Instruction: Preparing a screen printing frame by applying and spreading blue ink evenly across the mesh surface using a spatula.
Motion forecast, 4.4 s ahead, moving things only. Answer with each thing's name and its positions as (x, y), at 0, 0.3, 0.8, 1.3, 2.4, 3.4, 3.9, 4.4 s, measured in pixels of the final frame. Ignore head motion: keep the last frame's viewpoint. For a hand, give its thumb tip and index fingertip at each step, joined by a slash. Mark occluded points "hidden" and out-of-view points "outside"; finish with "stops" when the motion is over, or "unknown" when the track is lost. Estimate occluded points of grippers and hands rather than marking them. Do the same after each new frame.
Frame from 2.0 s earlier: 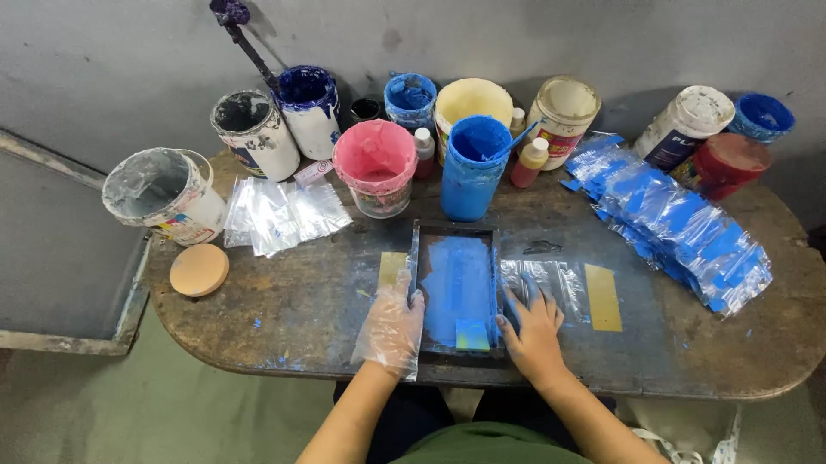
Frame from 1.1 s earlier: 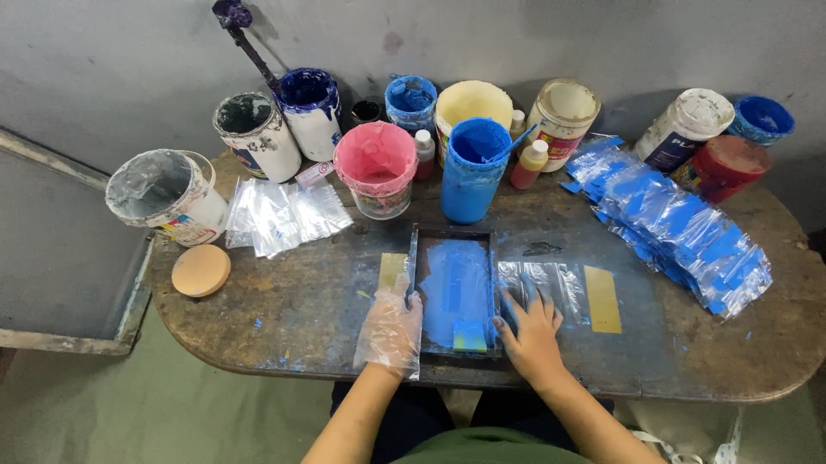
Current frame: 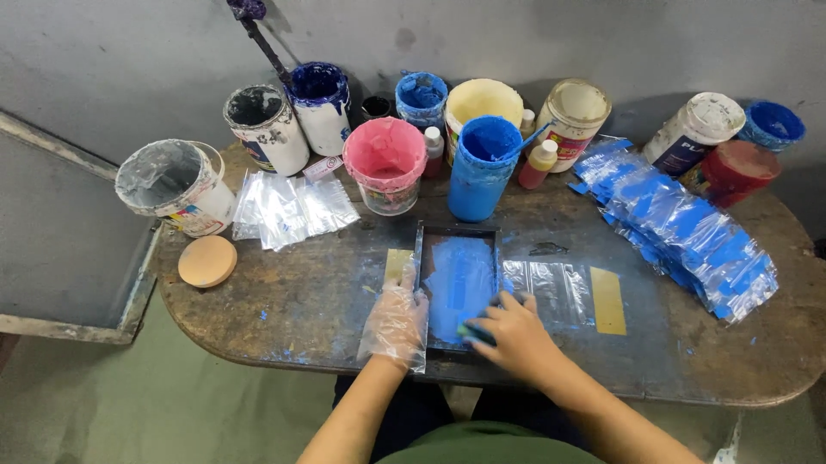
small green squeegee coated in blue ink: (475, 334) (466, 318) (459, 296) (469, 249) (475, 250) (469, 288) (470, 312) (466, 307)
right hand: (467, 343)/(470, 324) (473, 327)/(474, 321) (462, 300)/(471, 292) (471, 253)/(481, 245) (476, 256)/(481, 247) (474, 293)/(475, 289) (476, 317)/(476, 311) (467, 313)/(471, 303)

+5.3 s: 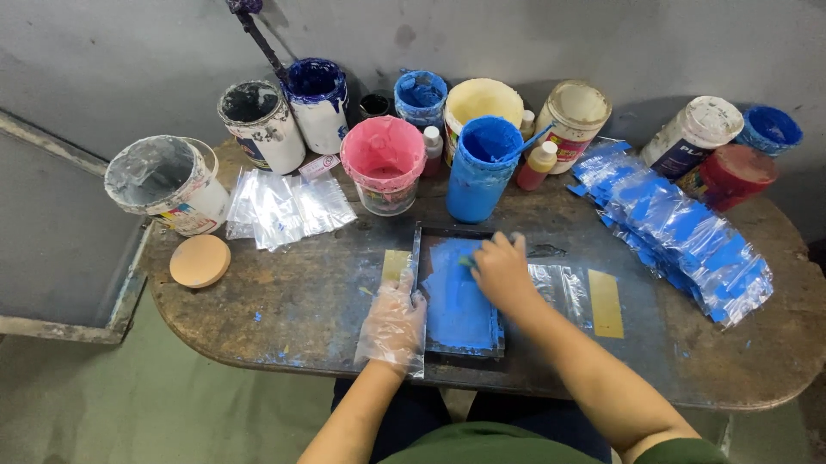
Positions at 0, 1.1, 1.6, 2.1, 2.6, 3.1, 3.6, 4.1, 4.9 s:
small green squeegee coated in blue ink: (471, 262) (457, 315) (466, 274) (478, 246) (466, 273) (465, 276) (466, 289) (464, 253) (467, 278)
left hand: (416, 296)/(410, 278) (424, 294)/(417, 277) (415, 296)/(409, 276) (415, 294)/(409, 284) (423, 290)/(407, 261) (429, 239)/(419, 213) (421, 246)/(419, 220) stops
right hand: (476, 268)/(478, 260) (453, 319)/(464, 307) (468, 271)/(477, 264) (478, 253)/(487, 246) (470, 282)/(473, 271) (468, 281)/(472, 273) (467, 297)/(475, 288) (466, 258)/(471, 253) (471, 289)/(472, 284)

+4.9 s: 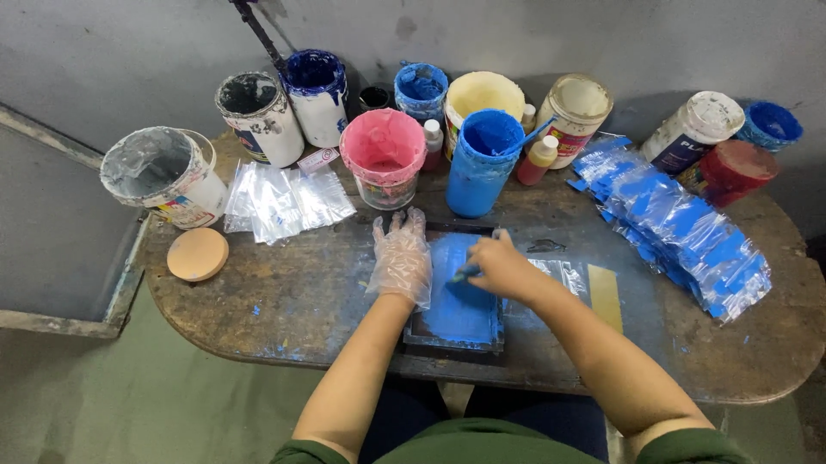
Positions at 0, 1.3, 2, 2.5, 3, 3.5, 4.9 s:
small green squeegee coated in blue ink: (466, 272) (465, 310) (474, 236) (463, 287) (484, 275) (468, 288) (463, 311)
right hand: (470, 283)/(471, 278) (468, 323)/(464, 309) (471, 242)/(476, 235) (460, 293)/(458, 285) (482, 277)/(489, 272) (472, 283)/(480, 283) (467, 317)/(464, 310)

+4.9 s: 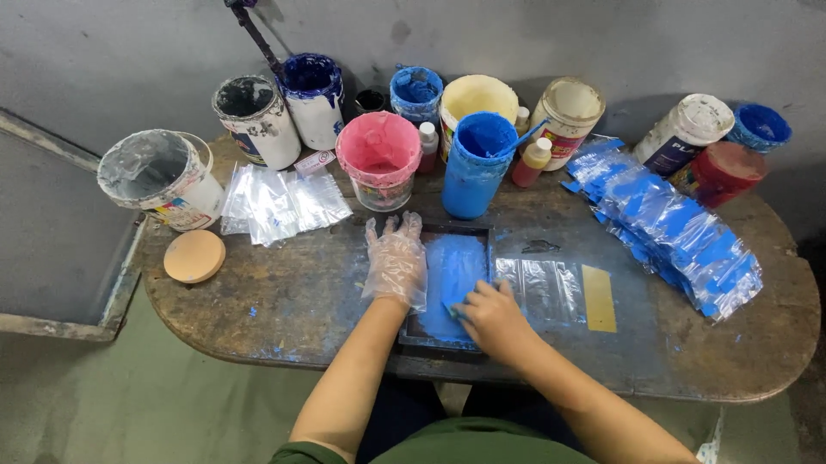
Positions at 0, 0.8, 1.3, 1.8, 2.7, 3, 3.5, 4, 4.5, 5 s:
small green squeegee coated in blue ink: (458, 312) (460, 299) (462, 288) (463, 291) (471, 270) (465, 291) (461, 256) (459, 306) (465, 267) (464, 300)
right hand: (462, 317)/(459, 311) (458, 291)/(465, 284) (453, 281)/(462, 277) (451, 293)/(458, 284) (464, 266)/(477, 261) (455, 290)/(464, 279) (456, 260)/(455, 255) (459, 314)/(458, 308) (462, 273)/(461, 266) (462, 307)/(458, 301)

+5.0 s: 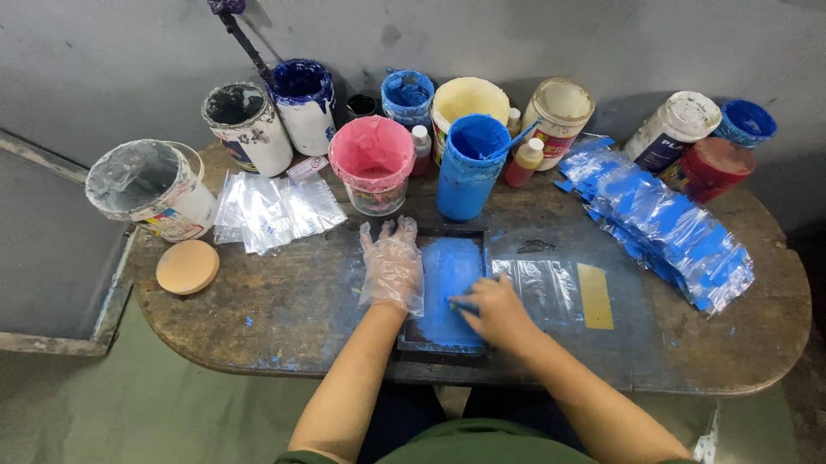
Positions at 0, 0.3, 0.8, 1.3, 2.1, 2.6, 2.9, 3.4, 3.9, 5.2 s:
small green squeegee coated in blue ink: (462, 304) (466, 258) (457, 315) (461, 275) (447, 313) (445, 326) (452, 298) (457, 247) (454, 301) (451, 309)
right hand: (461, 311)/(456, 305) (461, 263)/(461, 256) (457, 322)/(454, 319) (458, 280)/(458, 272) (443, 318)/(443, 308) (442, 329)/(444, 326) (448, 298)/(454, 290) (454, 255)/(460, 246) (454, 306)/(453, 301) (443, 314)/(439, 306)

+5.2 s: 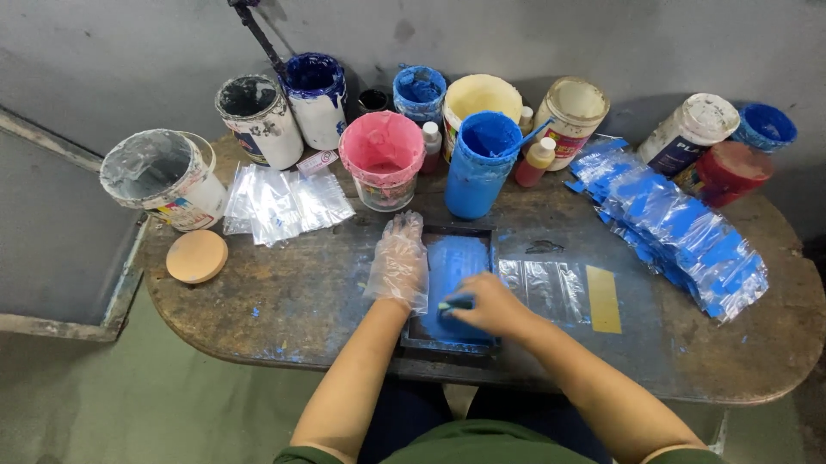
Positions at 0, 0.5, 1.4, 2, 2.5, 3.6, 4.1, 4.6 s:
small green squeegee coated in blue ink: (456, 307) (464, 245) (452, 305) (461, 280) (458, 316) (461, 321) (463, 278) (471, 284)
right hand: (447, 311)/(444, 303) (462, 252)/(463, 246) (444, 307)/(457, 302) (455, 287)/(460, 280) (454, 325)/(459, 315) (455, 327)/(463, 319) (461, 283)/(472, 280) (472, 291)/(474, 284)

